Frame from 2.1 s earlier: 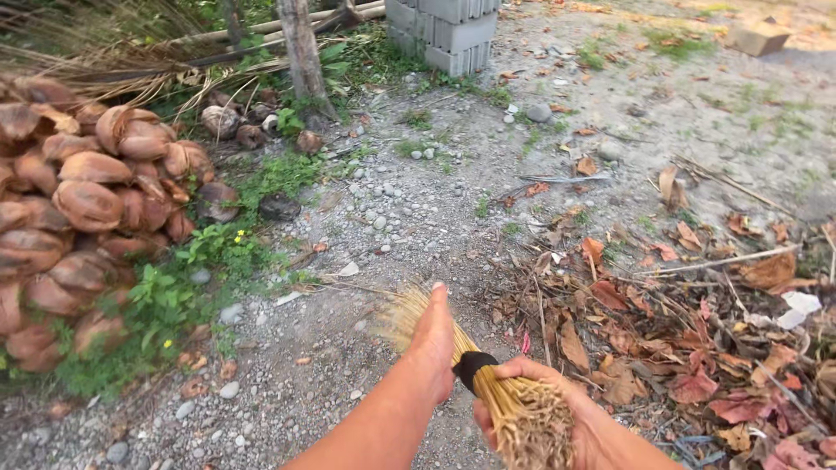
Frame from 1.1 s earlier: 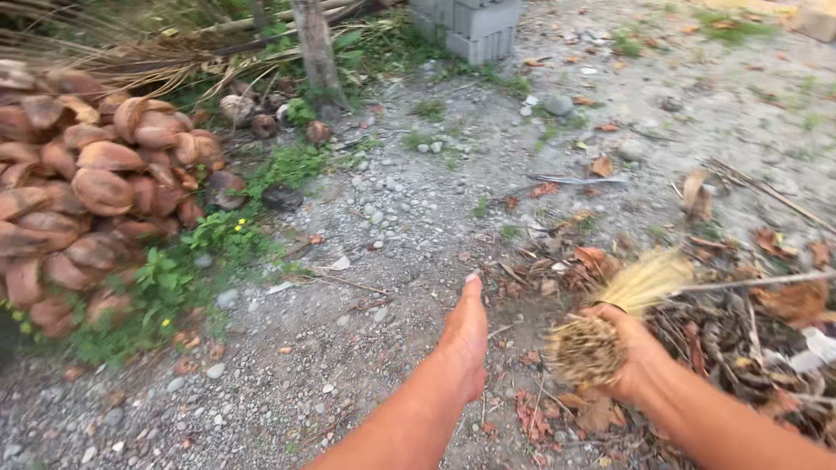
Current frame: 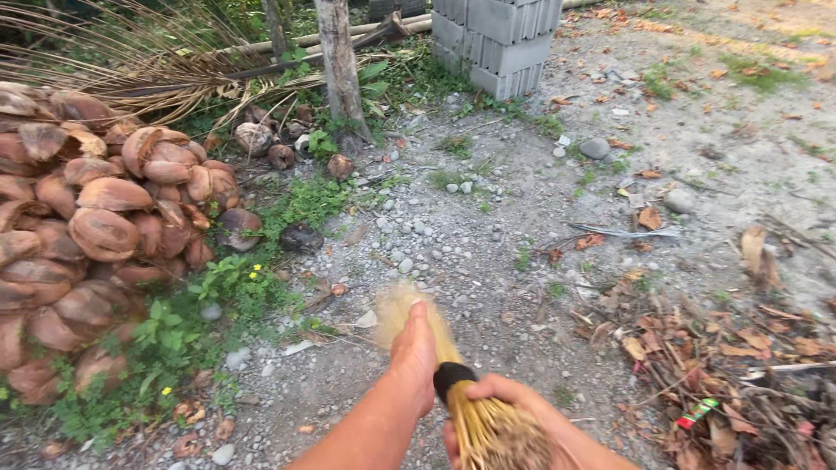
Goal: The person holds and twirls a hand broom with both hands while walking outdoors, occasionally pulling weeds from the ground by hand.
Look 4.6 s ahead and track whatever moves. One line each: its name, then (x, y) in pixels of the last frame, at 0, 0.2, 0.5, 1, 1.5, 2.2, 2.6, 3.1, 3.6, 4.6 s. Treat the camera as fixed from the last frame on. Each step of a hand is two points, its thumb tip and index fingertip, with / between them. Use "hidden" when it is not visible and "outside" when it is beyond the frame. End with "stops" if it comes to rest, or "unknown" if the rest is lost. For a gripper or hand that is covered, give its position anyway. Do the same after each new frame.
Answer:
straw hand broom with black band: (453, 380) (451, 356) (493, 311) (457, 303) (440, 243) (479, 176) (565, 203) (548, 162) (616, 136) (561, 105)
left hand: (416, 301)/(423, 328) (392, 301)/(415, 325) (366, 304)/(368, 330) (353, 280)/(365, 308) (400, 228)/(407, 255) (448, 155)/(449, 187) (452, 147)/(446, 182) (491, 133)/(485, 165) (550, 115)/(538, 148) (528, 88)/(523, 117)
right hand: (487, 387)/(470, 406) (475, 338)/(465, 358) (462, 324)/(457, 339) (471, 280)/(462, 302) (454, 233)/(449, 253) (499, 172)/(485, 186) (571, 182)/(555, 190) (575, 153)/(558, 163) (606, 142)/(595, 155) (585, 99)/(568, 113)

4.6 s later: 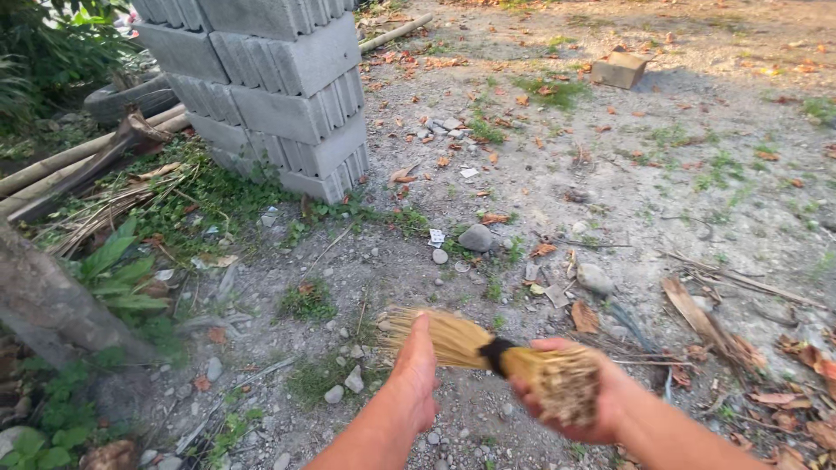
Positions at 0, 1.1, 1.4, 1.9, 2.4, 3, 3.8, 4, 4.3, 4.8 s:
straw hand broom with black band: (496, 355) (628, 256) (572, 241) (569, 210) (483, 181) (405, 159) (417, 118) (451, 107) (423, 83) (412, 93)
left hand: (421, 315)/(421, 335) (476, 238)/(466, 272) (515, 207)/(504, 239) (477, 203)/(467, 238) (433, 158)/(435, 187) (381, 144)/(388, 174) (386, 109)/(386, 141) (381, 100)/(379, 136) (380, 96)/(379, 129) (400, 81)/(412, 114)
right hand: (537, 345)/(513, 370) (614, 262)/(605, 275) (618, 251)/(603, 257) (559, 216)/(557, 227) (497, 166)/(493, 178) (434, 149)/(426, 168) (429, 109)/(426, 122) (452, 99)/(448, 108) (420, 88)/(417, 97) (407, 101)/(399, 107)

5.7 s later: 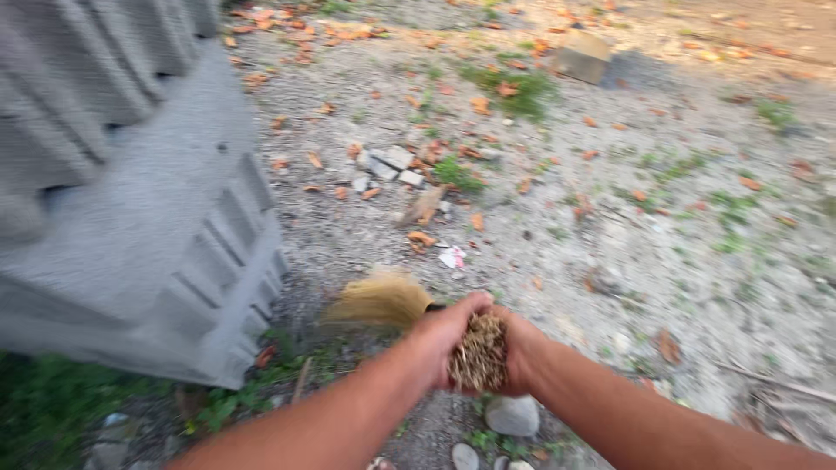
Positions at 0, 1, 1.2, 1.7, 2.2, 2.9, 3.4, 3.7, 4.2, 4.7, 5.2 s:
straw hand broom with black band: (440, 320) (814, 452) outside outside outside (752, 410) (605, 469) (506, 437) (420, 417) (401, 424) (396, 429)
left hand: (493, 298)/(495, 331) (645, 385)/(617, 388) (644, 377)/(621, 401) (765, 414)/(698, 424) (779, 405)/(748, 415) (612, 349)/(579, 367) (438, 351)/(418, 360) (392, 363)/(381, 366) (379, 365)/(377, 361) (358, 361)/(356, 365) (332, 332)/(336, 340)
right hand: (474, 306)/(443, 330) (589, 386)/(567, 407) (614, 387)/(598, 418) (720, 413)/(698, 453) (698, 401)/(673, 414) (591, 349)/(576, 377) (505, 404)/(493, 396) (465, 398)/(458, 380) (410, 410)/(410, 380) (427, 456)/(429, 446) (370, 357)/(363, 335)

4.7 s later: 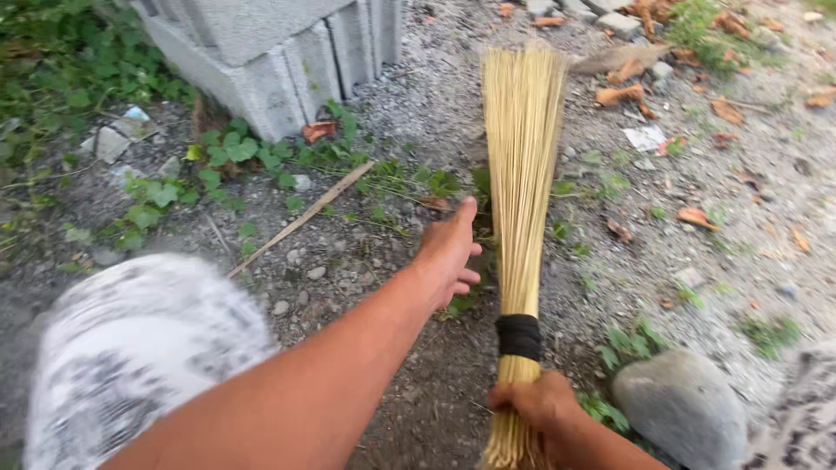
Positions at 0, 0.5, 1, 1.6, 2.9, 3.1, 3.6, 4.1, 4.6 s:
straw hand broom with black band: (520, 281) (505, 284) (505, 284) (505, 284) (505, 284) (505, 284) (505, 284) (595, 286) (672, 270)
leafy green weed vine: (425, 185) (425, 185) (454, 180) (420, 190) (329, 242) (341, 240) (551, 293) (517, 333) (514, 271)
thin dry palm strip: (300, 219) (300, 219) (300, 219) (300, 219) (326, 277) (325, 278) (379, 277) stops
left hand: (471, 200)/(458, 221) (451, 155)/(448, 180) (450, 204)/(449, 222) (431, 193)/(427, 207) (492, 289)/(478, 267) (470, 320)/(474, 284) (511, 226)/(494, 232) (500, 287)/(467, 279) (524, 313)/(520, 290)
right hand: (491, 395)/(497, 387) (477, 234)/(481, 206) (464, 216)/(477, 213) (431, 195)/(445, 189) (388, 244)/(393, 249) (399, 236)/(405, 246) (573, 242)/(559, 251) (544, 362)/(586, 370) (561, 299)/(559, 305)

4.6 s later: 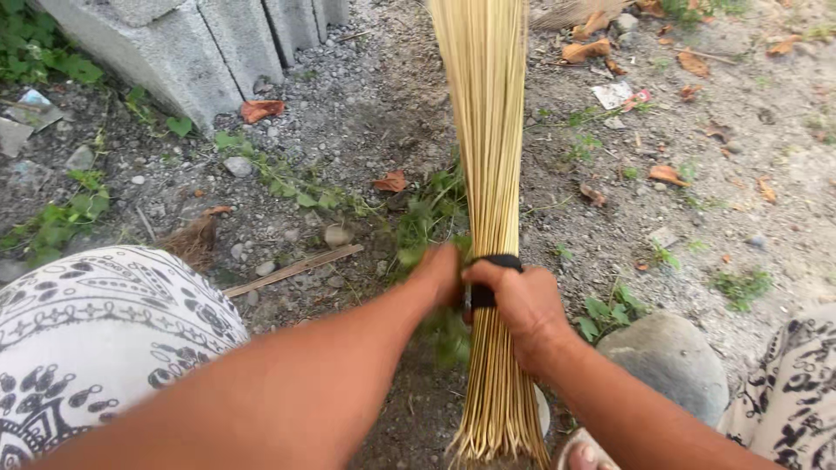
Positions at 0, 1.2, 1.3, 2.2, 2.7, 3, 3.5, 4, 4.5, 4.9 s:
straw hand broom with black band: (494, 235) (455, 234) (472, 229) (574, 138) hidden hidden hidden hidden hidden hidden
leafy green weed vine: (434, 248) (817, 188) stops
left hand: (458, 291)/(453, 267) (347, 176)/(345, 122) (349, 186)/(344, 163) (443, 185)/(465, 246) (541, 192)/(581, 249) unknown
right hand: (471, 275)/(474, 281) (424, 328)/(437, 327) (431, 326)/(444, 323) (463, 258)/(464, 272) (510, 273)/(482, 294) unknown

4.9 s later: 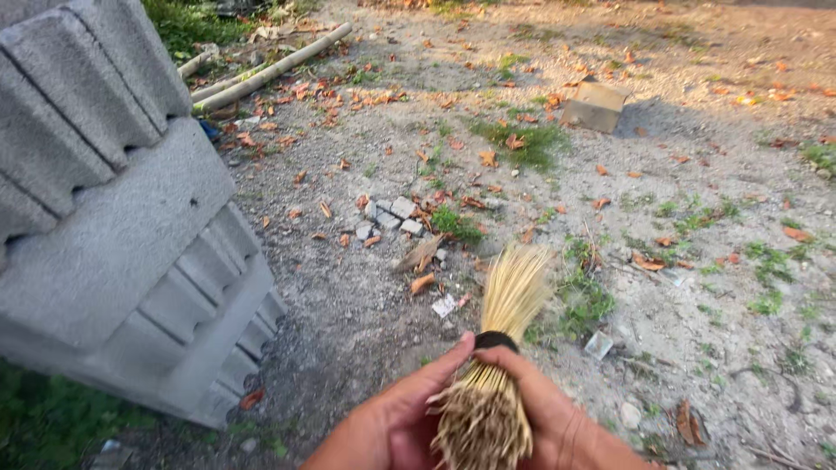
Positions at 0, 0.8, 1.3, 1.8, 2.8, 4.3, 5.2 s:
straw hand broom with black band: (495, 345) (386, 253) (450, 194) (446, 184) (486, 174) (506, 233) (545, 197)
left hand: (464, 347)/(486, 395) (360, 218)/(363, 243) (377, 196)/(376, 227) (391, 170)/(393, 196) (409, 176)/(407, 202) (494, 220)/(485, 248) (553, 195)/(543, 225)
right hand: (483, 355)/(462, 384) (393, 254)/(378, 276) (437, 194)/(431, 204) (454, 170)/(447, 185) (473, 177)/(467, 186) (532, 241)/(505, 254) (539, 208)/(529, 212)

